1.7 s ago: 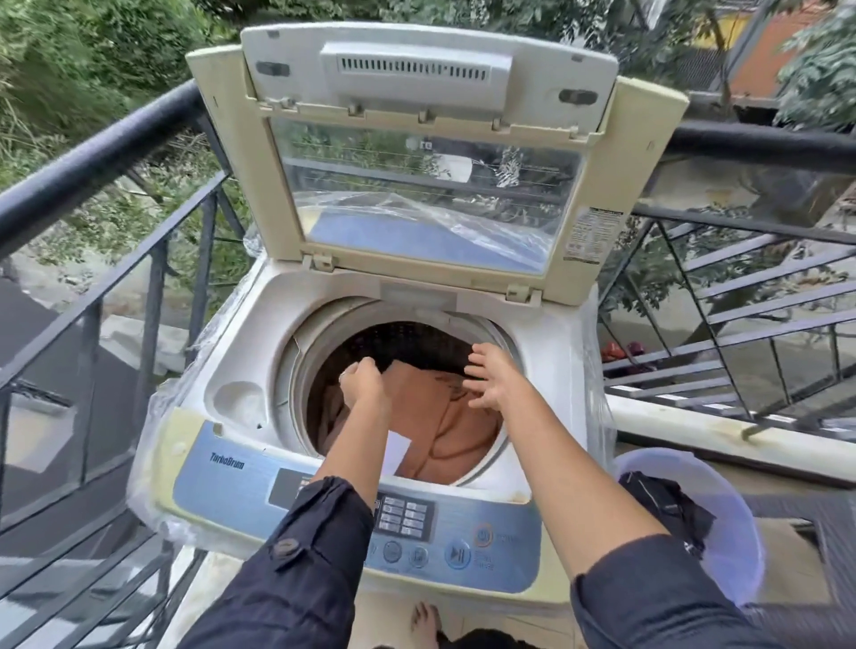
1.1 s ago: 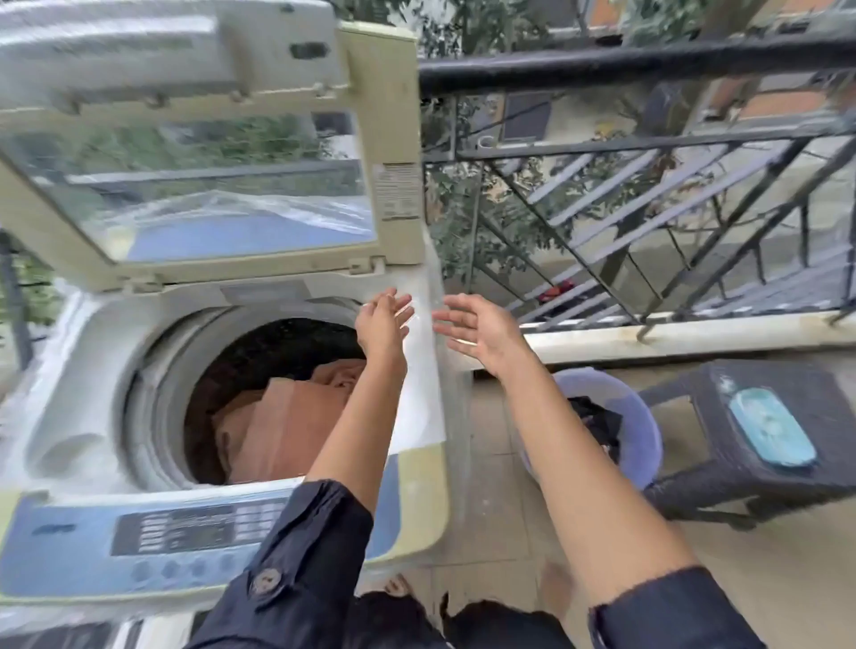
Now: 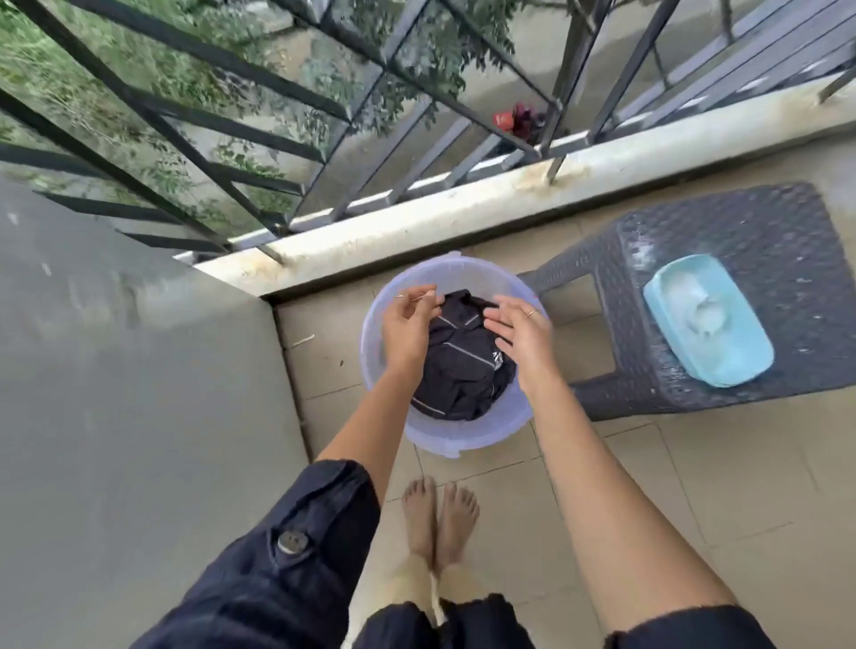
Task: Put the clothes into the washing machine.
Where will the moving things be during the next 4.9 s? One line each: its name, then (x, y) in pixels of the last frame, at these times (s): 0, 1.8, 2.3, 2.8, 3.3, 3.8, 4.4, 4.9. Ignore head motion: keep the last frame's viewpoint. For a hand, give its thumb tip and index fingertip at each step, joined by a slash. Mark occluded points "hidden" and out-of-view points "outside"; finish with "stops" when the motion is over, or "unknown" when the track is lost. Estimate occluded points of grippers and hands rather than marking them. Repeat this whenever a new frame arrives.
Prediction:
dark garment with white piping: (463, 359) (469, 332) (456, 294) (230, 178) outside outside outside outside
left hand: (428, 296)/(432, 292) (451, 296)/(438, 290) unknown
right hand: (500, 307)/(489, 299) (489, 289)/(472, 295) (520, 194)/(474, 212) unknown

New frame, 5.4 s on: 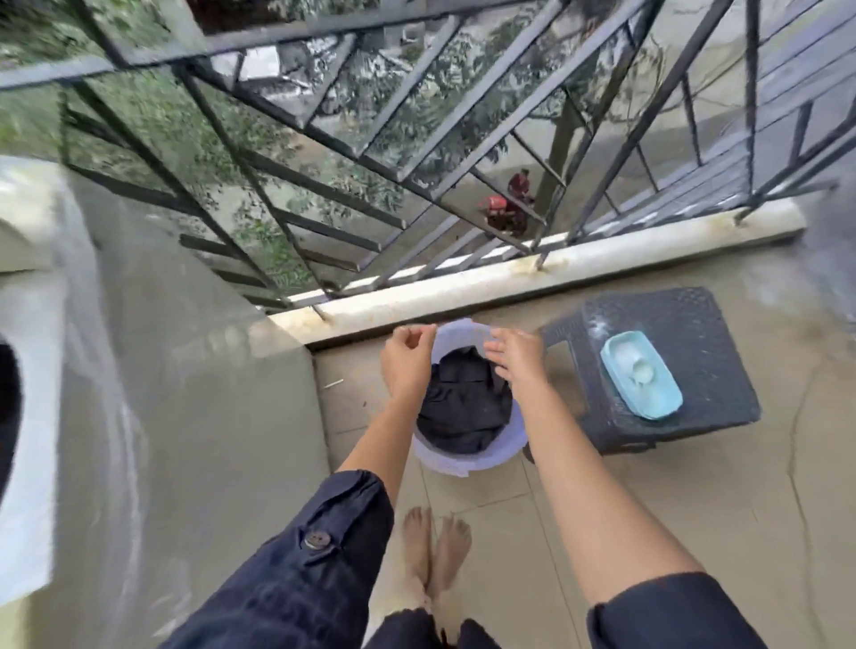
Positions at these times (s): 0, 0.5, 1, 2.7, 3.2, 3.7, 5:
plain black garment: (464, 399) (463, 397) (460, 401) (455, 296) (97, 315) outside outside
left hand: (430, 324)/(432, 336) (440, 376)/(428, 372) (448, 392)/(443, 389) (377, 261)/(420, 283) outside outside outside
right hand: (491, 327)/(485, 336) (468, 381)/(488, 380) (441, 404)/(464, 385) (474, 255)/(443, 261) outside outside outside

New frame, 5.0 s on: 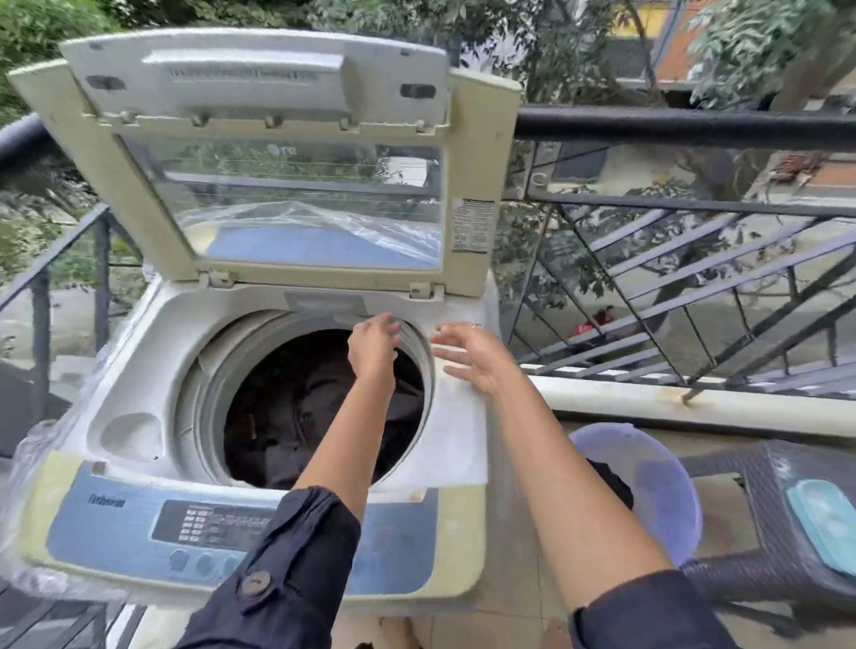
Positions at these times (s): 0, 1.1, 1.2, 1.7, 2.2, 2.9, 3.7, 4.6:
black garment with white pocket lining: (613, 487) (613, 487) (613, 487) (594, 501) (588, 496) (658, 451) (698, 379) (433, 296)
left hand: (382, 322)/(391, 315) (645, 435)/(652, 441) (631, 443)/(626, 445) (580, 475)/(556, 465) (578, 475)/(581, 486) (673, 420)/(645, 430) (718, 312)/(667, 333) (382, 213)/(378, 244)
right hand: (438, 330)/(436, 329) (705, 444)/(700, 443) (688, 456)/(682, 454) (607, 491)/(630, 495) (597, 491)/(598, 497) (683, 442)/(676, 440) (759, 331)/(718, 342) (406, 228)/(421, 244)

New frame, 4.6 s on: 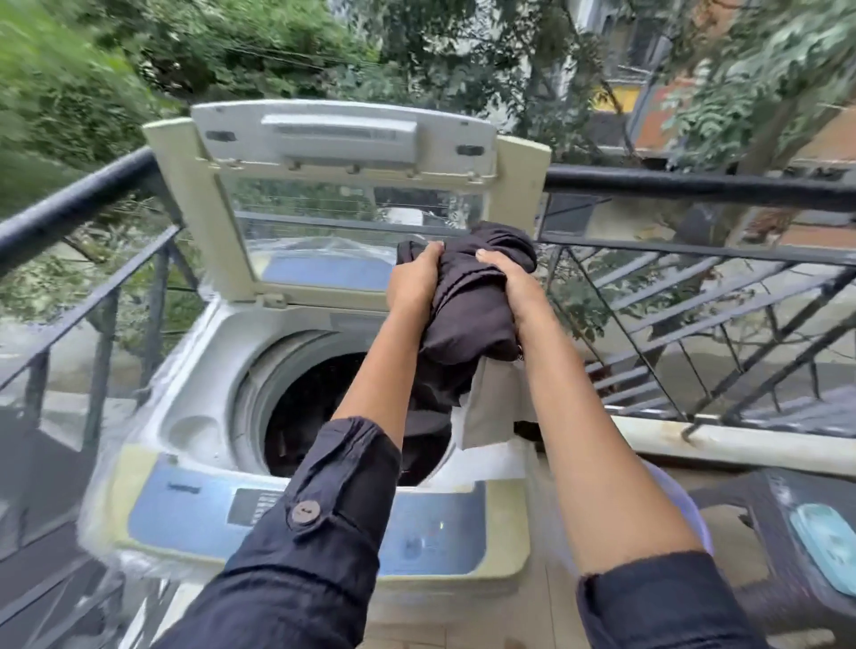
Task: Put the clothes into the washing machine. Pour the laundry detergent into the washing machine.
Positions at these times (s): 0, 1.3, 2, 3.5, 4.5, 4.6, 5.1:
black garment with white pocket lining: (471, 314) (368, 419) stops
left hand: (447, 240)/(432, 267) (311, 344)/(316, 346) (334, 348)/(343, 342) (302, 326)/(327, 338) (330, 319)/(343, 339) (330, 324)/(340, 342) (329, 328)/(338, 343)
right hand: (468, 251)/(467, 268) (393, 351)/(391, 347) (407, 355)/(398, 352) (387, 327)/(378, 327) (391, 333)/(390, 340) (391, 336)/(390, 341) (388, 346)/(385, 349)

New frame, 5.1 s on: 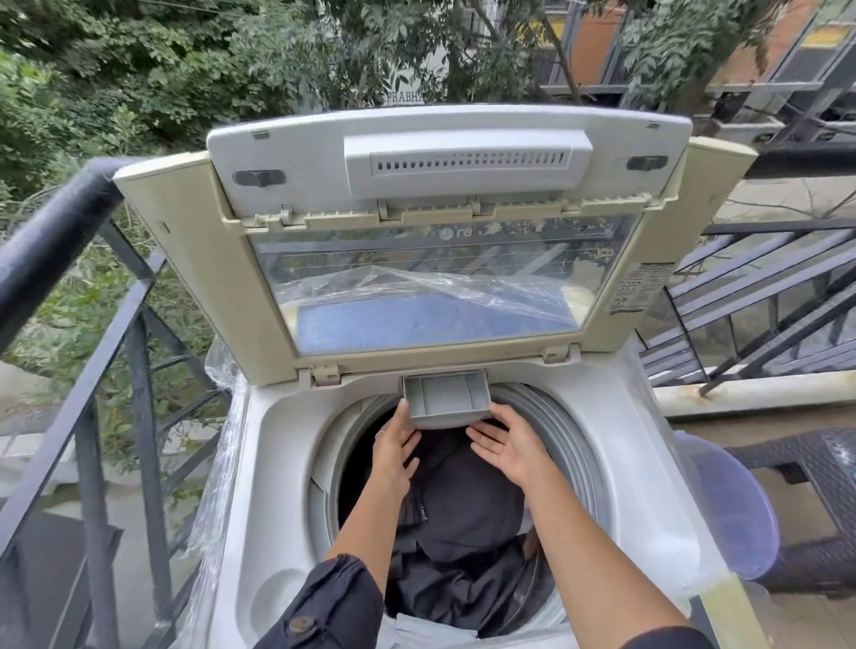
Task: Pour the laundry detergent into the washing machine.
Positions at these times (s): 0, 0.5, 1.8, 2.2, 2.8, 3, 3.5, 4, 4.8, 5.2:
light blue detergent tub: hidden outside outside outside outside outside outside outside (851, 431) (763, 421)
small pale green scoop: hidden hidden outside outside outside outside outside outside outside (637, 386)
left hand: (408, 400)/(411, 408) (410, 412)/(402, 415) (772, 490)/(775, 481) (854, 499)/outside outside outside outside outside (827, 410)/(798, 411) (740, 404)/(712, 403)
right hand: (486, 407)/(481, 411) (498, 412)/(488, 415) (839, 516)/(802, 500) outside outside outside outside outside outside (831, 431)/(806, 412)

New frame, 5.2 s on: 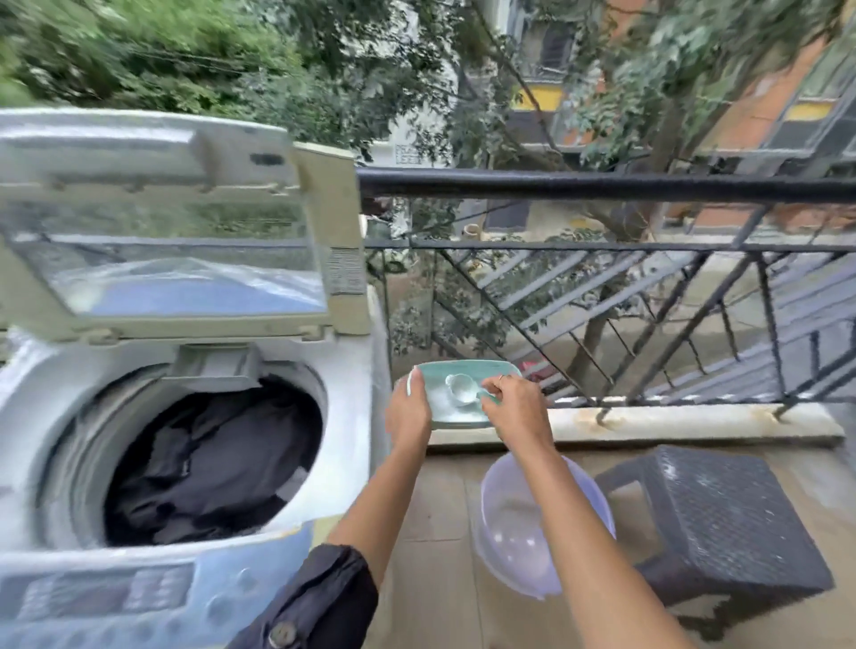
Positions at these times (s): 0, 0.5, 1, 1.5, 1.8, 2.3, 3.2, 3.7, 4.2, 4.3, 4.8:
light blue detergent tub: (460, 393) (334, 396) (249, 409) (196, 412) (159, 412) (159, 419) (185, 428) (202, 420) stops
small pale green scoop: (465, 389) (359, 387) (276, 396) (264, 398) (261, 410) (251, 440) (258, 441) (303, 390) (304, 372) (304, 367) (306, 362)
left hand: (410, 369)/(415, 375) (268, 382)/(287, 391) (180, 406)/(218, 418) (135, 396)/(173, 407) (103, 398)/(129, 400) (105, 398)/(134, 399) (111, 400)/(161, 405) (130, 386)/(178, 392) (133, 387)/(181, 395) (133, 386)/(182, 396) (137, 392)/(183, 399)
right hand: (487, 396)/(483, 383) (354, 396)/(350, 387) (266, 395)/(258, 395) (215, 399)/(204, 400) (183, 402)/(176, 406) (142, 425)/(133, 418) (141, 431)/(136, 427) (192, 381)/(186, 376) (208, 365)/(206, 364) (211, 364)/(208, 363) (214, 366)/(206, 363)

